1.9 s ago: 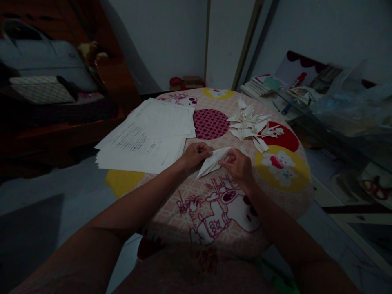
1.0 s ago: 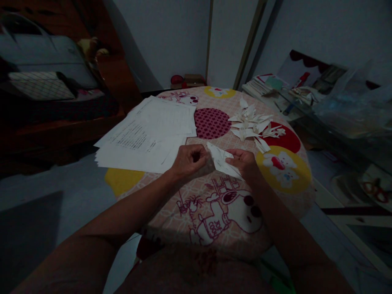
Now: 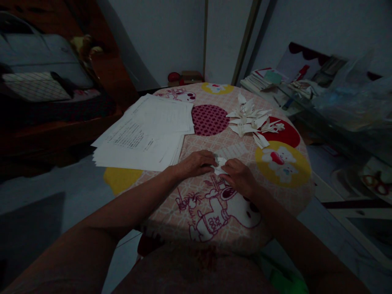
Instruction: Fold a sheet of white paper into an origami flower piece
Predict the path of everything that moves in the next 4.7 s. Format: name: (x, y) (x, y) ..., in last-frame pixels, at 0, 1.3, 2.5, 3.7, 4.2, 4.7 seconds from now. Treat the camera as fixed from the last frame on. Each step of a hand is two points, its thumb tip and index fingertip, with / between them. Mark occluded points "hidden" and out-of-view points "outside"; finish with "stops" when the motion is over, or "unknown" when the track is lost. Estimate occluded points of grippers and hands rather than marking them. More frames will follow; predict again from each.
right hand: (221, 175)/(222, 175) (222, 171)/(223, 177) (222, 171)/(223, 175) (221, 169)/(223, 173) (222, 167)/(224, 172) (223, 171)/(224, 178)

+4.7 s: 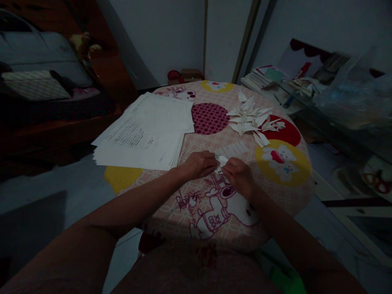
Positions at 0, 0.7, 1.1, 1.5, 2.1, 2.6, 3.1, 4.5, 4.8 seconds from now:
left hand: (216, 168)/(215, 169) (218, 165)/(218, 167) (216, 161)/(216, 165) (216, 163)/(215, 166) (216, 164)/(218, 163) (219, 166)/(219, 169) (216, 165)/(219, 168) (204, 163)/(215, 161) (200, 161)/(213, 160)
right hand: (223, 169)/(224, 176) (224, 166)/(224, 171) (224, 164)/(228, 172) (223, 166)/(224, 171) (222, 166)/(223, 170) (238, 168)/(235, 167) (224, 167)/(224, 167) (222, 168)/(223, 168) (226, 167)/(223, 170)

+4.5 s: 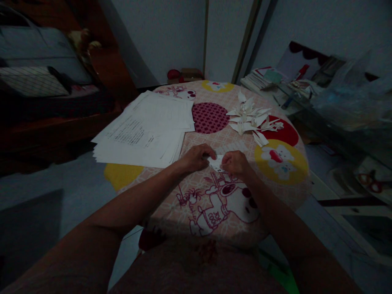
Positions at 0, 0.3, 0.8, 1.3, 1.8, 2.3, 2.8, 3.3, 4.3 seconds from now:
left hand: (204, 162)/(215, 160) (200, 159)/(213, 159) (215, 170)/(219, 164) (217, 157)/(210, 163) (216, 161)/(216, 165) (215, 173)/(216, 169) (213, 168)/(211, 171) (211, 165)/(209, 166) (211, 168)/(215, 173)
right hand: (222, 167)/(223, 166) (226, 166)/(222, 168) (223, 170)/(221, 171) (226, 158)/(224, 157) (224, 162)/(219, 167) (220, 173)/(220, 175) (223, 169)/(222, 175) (224, 166)/(224, 172) (222, 167)/(223, 170)

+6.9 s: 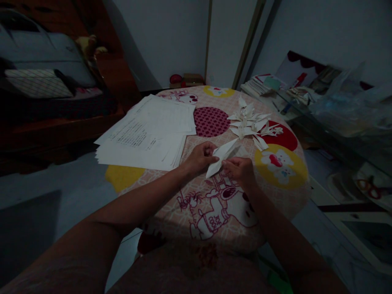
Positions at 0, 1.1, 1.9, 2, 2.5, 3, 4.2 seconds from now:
folded white origami paper: (221, 157) (220, 172) (222, 169) stops
left hand: (220, 160)/(215, 152) (216, 178)/(221, 174) (218, 174)/(218, 175) (218, 173)/(216, 175) (217, 169)/(220, 167) stops
right hand: (223, 161)/(224, 168) (228, 172)/(223, 176) (223, 176)/(224, 182) (224, 174)/(225, 181) (225, 172)/(226, 177) (225, 173)/(223, 174) (221, 172)/(222, 172)

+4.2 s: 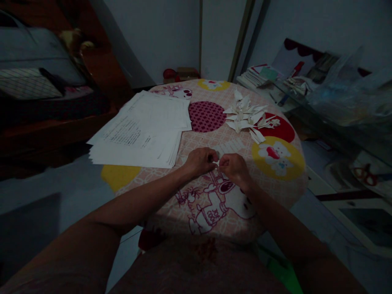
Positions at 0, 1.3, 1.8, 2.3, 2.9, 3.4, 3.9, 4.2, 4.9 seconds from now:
folded white origami paper: (217, 163) (215, 164) (216, 162) (216, 144) stops
left hand: (213, 166)/(216, 162) (207, 165)/(213, 160) (213, 167)/(214, 158) (213, 136)/(211, 129) (216, 140)/(207, 145) (218, 142)/(211, 148) (217, 140)/(212, 146) (216, 139)/(211, 145) (218, 143)/(215, 143)
right hand: (219, 167)/(219, 167) (219, 169)/(222, 167) (219, 168)/(222, 166) (214, 150)/(219, 152) (215, 142)/(217, 149) (215, 145)/(217, 152) (217, 144)/(216, 149) stops

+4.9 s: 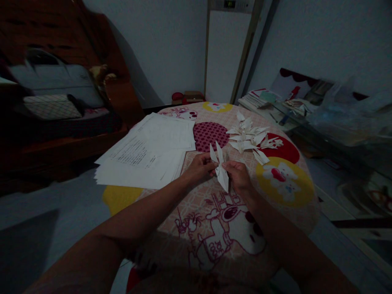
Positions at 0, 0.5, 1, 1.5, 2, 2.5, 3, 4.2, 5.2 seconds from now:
folded white origami paper: (220, 167) (220, 166) (218, 168) (212, 163) (213, 169) (215, 172) (215, 171) (212, 167) (215, 169)
left hand: (222, 165)/(219, 164) (222, 166)/(219, 162) (222, 163)/(215, 169) (214, 158)/(210, 163) (216, 163)/(212, 168) (218, 167)/(215, 169) (217, 165)/(212, 168) (216, 162)/(210, 166) (221, 166)/(214, 169)
right hand: (222, 165)/(221, 170) (222, 165)/(221, 170) (222, 163)/(221, 170) (222, 170)/(218, 164) (216, 174)/(213, 167) (215, 173)/(214, 171) (215, 173)/(216, 170) (219, 174)/(215, 172) (217, 168)/(220, 172)

